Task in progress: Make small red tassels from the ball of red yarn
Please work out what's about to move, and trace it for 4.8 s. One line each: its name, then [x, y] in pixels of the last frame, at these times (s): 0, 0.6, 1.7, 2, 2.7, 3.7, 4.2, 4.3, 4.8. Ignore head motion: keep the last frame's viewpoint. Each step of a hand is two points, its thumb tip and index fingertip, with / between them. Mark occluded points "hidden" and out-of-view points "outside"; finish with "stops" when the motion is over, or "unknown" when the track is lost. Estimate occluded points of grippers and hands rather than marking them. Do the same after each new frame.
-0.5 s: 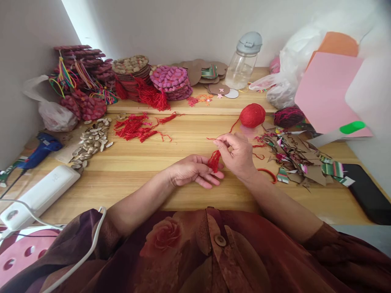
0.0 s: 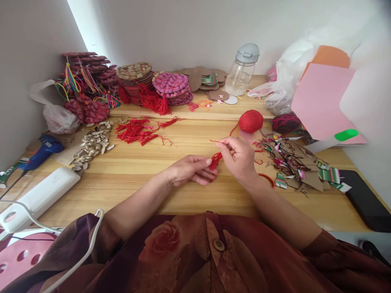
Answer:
small red tassel: [215, 160] [214, 161] [205, 162] [204, 158] [201, 157] [205, 164] [198, 156] [196, 154] [200, 156]
left hand: [213, 159]/[217, 165] [220, 168]/[220, 163] [210, 151]/[208, 152] [202, 145]/[202, 147] [203, 142]/[203, 145] [209, 151]/[209, 154] [199, 145]/[201, 144] [197, 142]/[199, 142] [198, 141]/[199, 141]
right hand: [219, 144]/[219, 146] [215, 148]/[215, 151] [207, 160]/[202, 158] [204, 161]/[202, 165] [205, 162]/[198, 161] [208, 161]/[208, 160] [221, 142]/[222, 143] [213, 151]/[213, 151] [204, 163]/[205, 165]

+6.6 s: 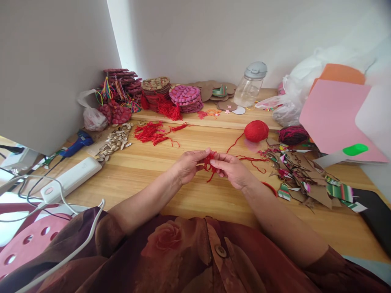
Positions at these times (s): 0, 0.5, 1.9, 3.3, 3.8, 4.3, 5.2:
small red tassel: [208, 161] [207, 161] [208, 160] [205, 167] [206, 169] [206, 165] [216, 161]
left hand: [211, 148]/[213, 154] [211, 151]/[212, 153] [208, 144]/[210, 145] [216, 160]/[213, 162] [218, 161]/[215, 164] [215, 154]/[214, 157] [219, 169]/[218, 173]
right hand: [210, 162]/[212, 164] [210, 161]/[212, 162] [204, 167]/[204, 168] [212, 158]/[213, 160] [224, 147]/[224, 150] [208, 161]/[205, 162] [222, 148]/[221, 151]

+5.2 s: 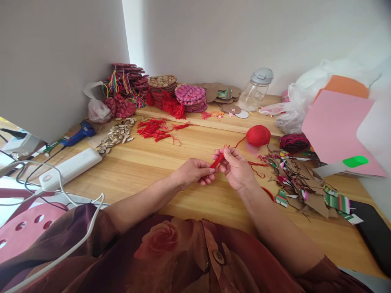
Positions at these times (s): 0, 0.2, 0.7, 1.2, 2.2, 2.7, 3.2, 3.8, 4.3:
left hand: [219, 170]/[217, 174] [216, 173]/[216, 173] [217, 170]/[216, 164] [216, 167]/[213, 170] [215, 156]/[215, 154] [216, 146]/[218, 147] [219, 155]/[217, 157] [219, 155]/[218, 160] [222, 161]/[219, 163]
right hand: [224, 149]/[222, 152] [226, 148]/[226, 150] [225, 147]/[225, 150] [225, 147]/[226, 150] [217, 154]/[219, 157] [218, 153]/[216, 156] [221, 150]/[220, 153] [223, 150]/[224, 151] [225, 150]/[226, 151]

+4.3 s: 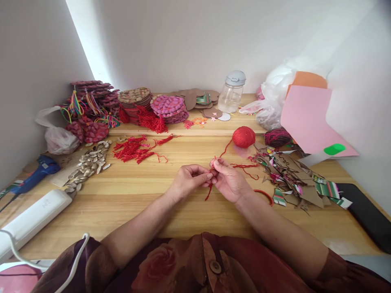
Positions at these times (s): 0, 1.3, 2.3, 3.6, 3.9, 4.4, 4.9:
small red tassel: [211, 175] [210, 185] [209, 181] [204, 178] [204, 179] stops
left hand: [214, 175]/[212, 176] [211, 175]/[209, 171] [210, 171]/[210, 169] [205, 169]/[194, 168] stops
right hand: [214, 162]/[215, 162] [215, 162]/[217, 163] [214, 162]/[216, 163] [214, 165]/[214, 174] [207, 167]/[207, 168] [212, 170]/[209, 180] [206, 170]/[207, 172]

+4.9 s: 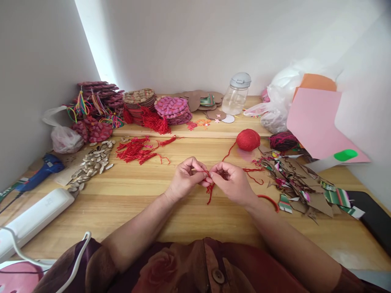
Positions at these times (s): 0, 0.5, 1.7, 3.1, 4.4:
small red tassel: [209, 184] [207, 180] [207, 182] [207, 184] [202, 188]
left hand: [211, 174]/[199, 172] [211, 170]/[206, 169] [212, 170]/[207, 169] [200, 160]/[196, 164] [211, 169]/[203, 165]
right hand: [209, 173]/[210, 175] [213, 168]/[213, 170] [223, 164]/[223, 170] [215, 165]/[215, 169] [210, 171]/[211, 174]

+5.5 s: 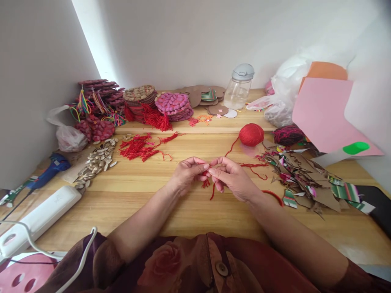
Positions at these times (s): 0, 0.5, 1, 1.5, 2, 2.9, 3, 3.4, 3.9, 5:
small red tassel: [205, 179] [205, 178] [203, 174] [204, 173] [206, 174] [205, 175] [205, 175] [201, 175] [203, 179] [207, 171]
left hand: [211, 165]/[205, 166] [210, 167]/[201, 166] [211, 165]/[202, 165] [211, 165]/[204, 166] [212, 167]/[205, 167] [211, 166]/[208, 166] [211, 164]/[207, 165] [204, 157]/[198, 160] [201, 155]/[196, 160] [212, 170]/[213, 172]
right hand: [210, 169]/[211, 166] [210, 170]/[212, 174] [208, 171]/[207, 173] [212, 166]/[214, 171] [209, 172]/[211, 173] [212, 166]/[215, 168] [213, 166]/[215, 168] [210, 172]/[213, 175] [216, 165]/[218, 168] [220, 159]/[220, 161]

